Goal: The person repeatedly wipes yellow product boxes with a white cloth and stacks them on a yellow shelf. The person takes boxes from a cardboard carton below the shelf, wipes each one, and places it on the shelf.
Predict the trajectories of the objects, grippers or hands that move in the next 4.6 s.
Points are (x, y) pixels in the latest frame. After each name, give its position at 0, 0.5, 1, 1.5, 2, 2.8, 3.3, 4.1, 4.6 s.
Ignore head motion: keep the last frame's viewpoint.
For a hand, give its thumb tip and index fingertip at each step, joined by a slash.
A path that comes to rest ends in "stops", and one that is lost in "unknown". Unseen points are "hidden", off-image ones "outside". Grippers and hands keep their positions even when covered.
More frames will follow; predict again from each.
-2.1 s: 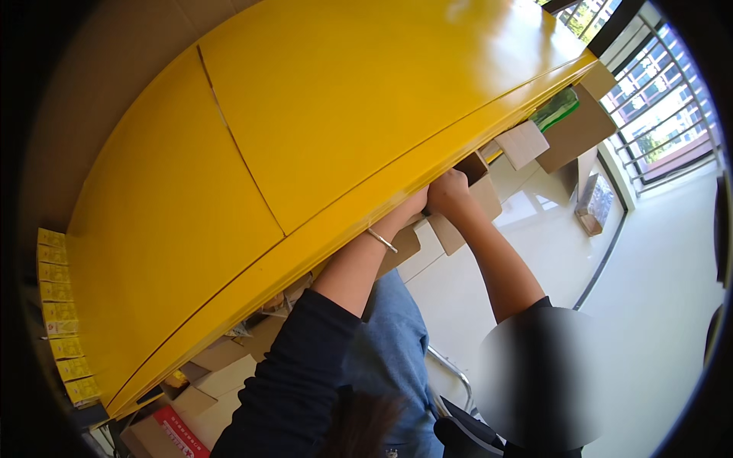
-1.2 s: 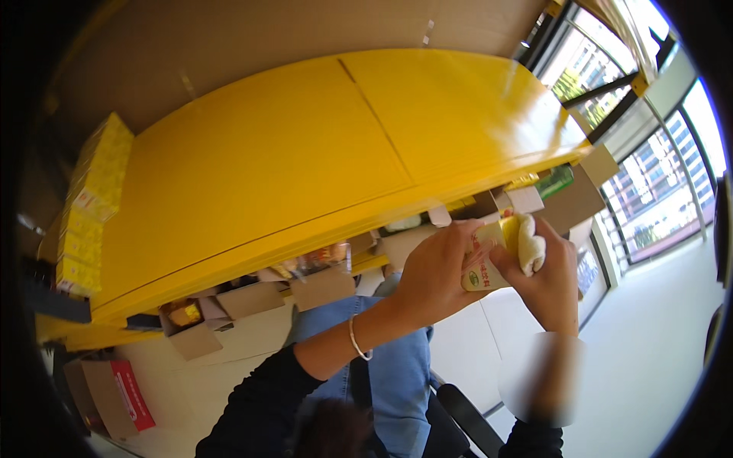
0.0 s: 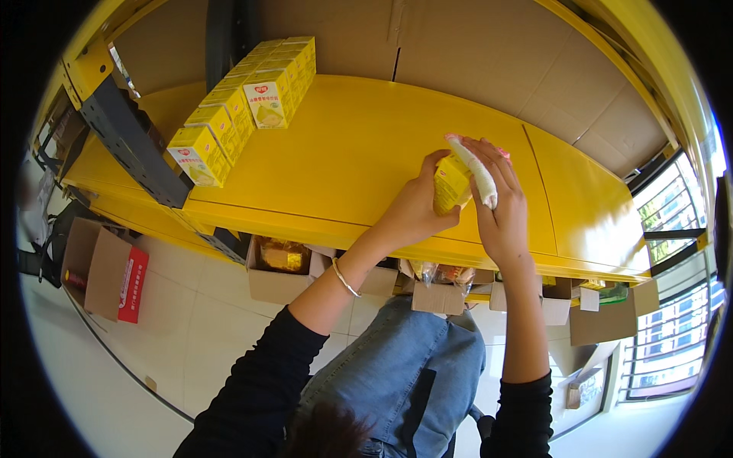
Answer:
yellow juice box: (451, 185) (447, 179) (433, 179) (419, 180) (396, 172) (402, 187) (350, 167) (413, 165) hidden
white cloth with pink edging: (476, 172) (468, 207) (508, 174) (454, 170) (432, 177) (446, 173) (413, 192) (508, 197) (442, 166)
left hand: (458, 213)/(450, 165) (447, 201)/(435, 156) (442, 186)/(427, 153) (428, 182)/(408, 137) (419, 177)/(385, 148) (389, 149)/(413, 155) (312, 148)/(345, 133) (437, 180)/(401, 133) (430, 199)/(402, 143)
right hand: (479, 192)/(466, 147) (458, 198)/(456, 190) (511, 186)/(509, 165) (457, 164)/(432, 175) (429, 179)/(414, 177) (450, 174)/(433, 152) (425, 179)/(419, 207) (513, 204)/(507, 188) (412, 199)/(406, 166)

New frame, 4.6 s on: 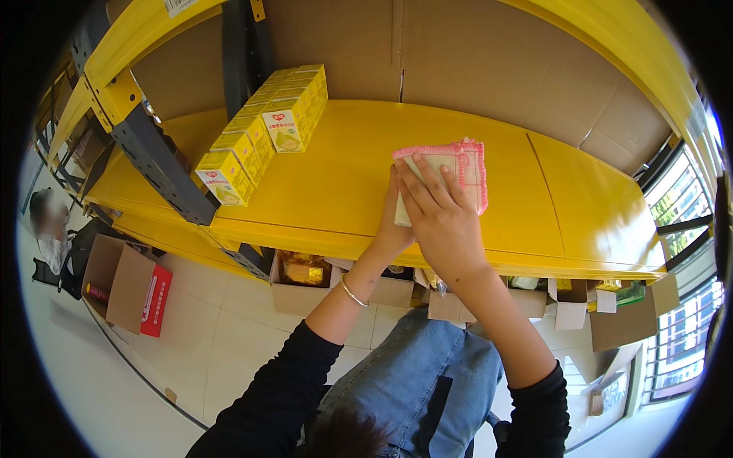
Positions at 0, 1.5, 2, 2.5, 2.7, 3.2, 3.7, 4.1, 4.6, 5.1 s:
yellow juice box: hidden (432, 182) (412, 176) (380, 167) (342, 162) (296, 141) (288, 135) (289, 133) (271, 140) (270, 136)
white cloth with pink edging: (444, 177) (457, 224) (448, 217) (411, 198) (363, 187) (320, 160) (314, 152) (314, 153) (301, 159) (506, 311)
left hand: (438, 210)/(408, 159) (444, 206)/(418, 173) (427, 193)/(401, 170) (391, 190)/(355, 162) (353, 182)/(316, 159) (303, 163)/(267, 149) (305, 164)/(266, 145) (306, 163)/(269, 143) (286, 165)/(263, 144) (266, 155)/(267, 137)
right hand: (419, 210)/(412, 180) (461, 238)/(464, 205) (455, 207)/(443, 198) (410, 210)/(416, 176) (357, 201)/(360, 161) (312, 170)/(316, 144) (303, 159)/(312, 139) (303, 158)/(312, 137) (305, 172)/(309, 153) (505, 326)/(519, 294)

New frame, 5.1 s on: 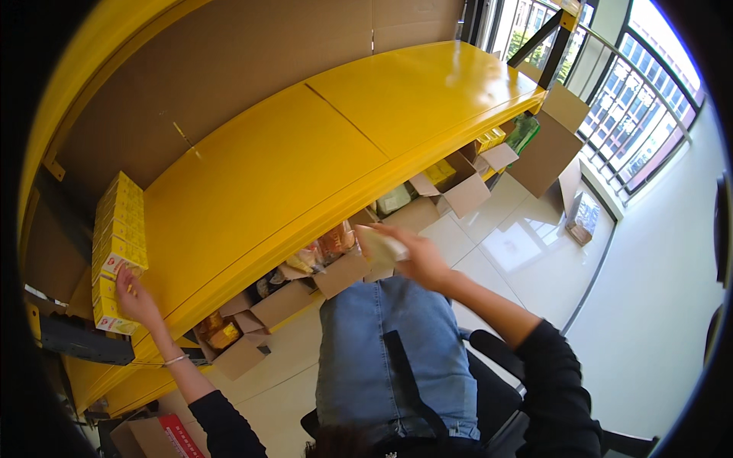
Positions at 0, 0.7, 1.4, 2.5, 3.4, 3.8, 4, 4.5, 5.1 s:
yellow juice box: hidden hidden hidden hidden hidden hidden hidden (464, 187) (352, 158)
white cloth with pink edging: (380, 247) hidden hidden hidden hidden hidden hidden (476, 207) (394, 197)
left hand: (130, 278)/(121, 265) (430, 191)/(436, 185) (421, 176)/(419, 175) (429, 173)/(429, 165) (429, 179)/(429, 169) (423, 192)/(423, 179) (425, 196)/(426, 179) (467, 203)/(458, 168) (374, 171)/(319, 131)
right hand: (393, 259)/(377, 225) (447, 172)/(447, 155) (437, 192)/(434, 192) (428, 193)/(426, 194) (430, 197)/(426, 197) (429, 199)/(426, 205) (433, 190)/(433, 199) (460, 184)/(467, 198) (378, 158)/(388, 165)

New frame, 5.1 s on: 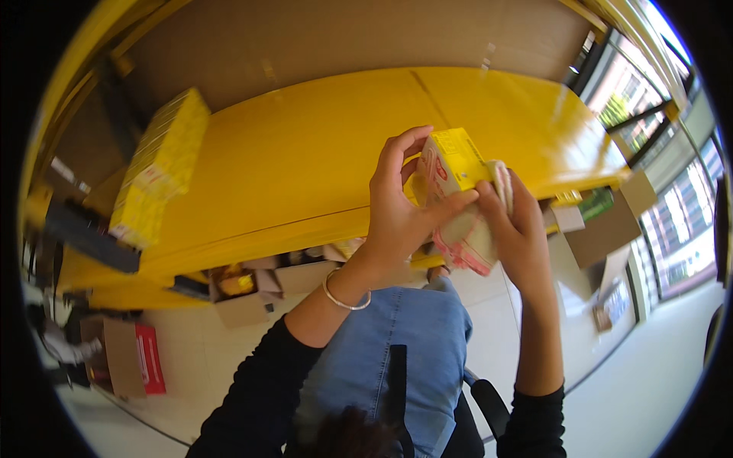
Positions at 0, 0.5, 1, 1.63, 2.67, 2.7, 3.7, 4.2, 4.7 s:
yellow juice box: (454, 172) (306, 166) (309, 180) (314, 157) (315, 159) (315, 160) (265, 164) (267, 166) (290, 161)
white cloth with pink edging: (479, 229) (351, 178) (295, 158) (374, 148) (346, 164) (346, 165) (325, 184) (363, 153) (350, 203)
left hand: (471, 195)/(430, 129) (311, 171)/(282, 138) (322, 180)/(290, 141) (327, 177)/(296, 135) (328, 188)/(312, 148) (327, 187)/(311, 148) (268, 169)/(267, 147) (296, 165)/(250, 152) (308, 169)/(269, 140)
right hand: (481, 183)/(484, 193) (346, 151)/(350, 139) (312, 181)/(290, 159) (385, 139)/(374, 130) (337, 149)/(335, 169) (336, 149)/(334, 169) (314, 182)/(320, 189) (371, 149)/(361, 151) (344, 230)/(325, 206)

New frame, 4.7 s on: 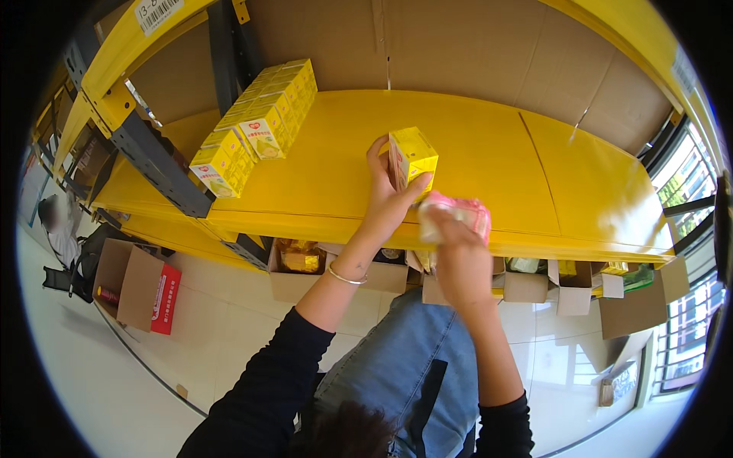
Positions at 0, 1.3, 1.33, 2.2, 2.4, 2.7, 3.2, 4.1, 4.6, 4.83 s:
yellow juice box: (412, 163) (439, 180) (438, 180) (401, 172) (398, 171) (389, 168) (381, 166) (321, 170) (263, 155) (257, 152)
white cloth with pink edging: (456, 219) (457, 144) (453, 146) (440, 181) (437, 183) (439, 185) (481, 174) (360, 178) (295, 162) (285, 156)
left hand: (429, 176)/(395, 135) (426, 188)/(420, 157) (425, 188)/(418, 157) (411, 171)/(390, 149) (401, 167)/(383, 145) (401, 168)/(374, 145) (411, 167)/(371, 144) (316, 190)/(289, 170) (275, 176)/(239, 167) (277, 169)/(237, 163)
right hand: (443, 241)/(432, 214) (476, 150)/(459, 155) (475, 152)/(458, 160) (414, 197)/(425, 184) (404, 210)/(422, 184) (407, 208)/(430, 190) (480, 173)/(486, 165) (339, 189)/(357, 164) (282, 175)/(296, 154) (273, 171)/(292, 158)

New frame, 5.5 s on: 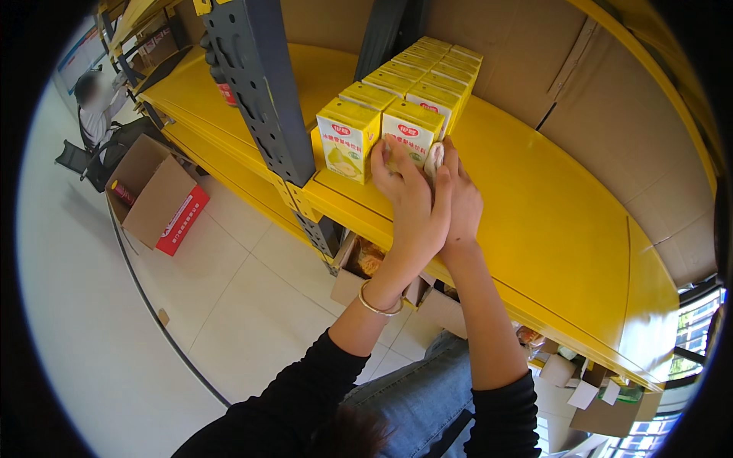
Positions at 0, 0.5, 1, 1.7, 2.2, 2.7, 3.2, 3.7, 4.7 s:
yellow juice box: (410, 133) (414, 128) (413, 129) (405, 134) (411, 141) (427, 143) (430, 143) (424, 144) (397, 134)
white cloth with pink edging: (434, 159) (433, 158) (432, 157) (452, 200) (507, 170) (507, 81) (503, 80) (502, 83) (507, 393)
left hand: (440, 170)/(392, 137) (444, 160)/(391, 133) (442, 163)/(389, 133) (422, 164)/(384, 133) (433, 184)/(394, 148) (452, 193)/(404, 157) (457, 199)/(409, 156) (456, 196)/(403, 157) (399, 159)/(390, 141)
right hand: (419, 170)/(441, 150) (425, 171)/(446, 141) (427, 168)/(447, 139) (451, 219)/(460, 177) (499, 177)/(506, 156) (494, 69)/(482, 68) (490, 68)/(471, 69) (489, 75)/(468, 74) (517, 393)/(509, 383)

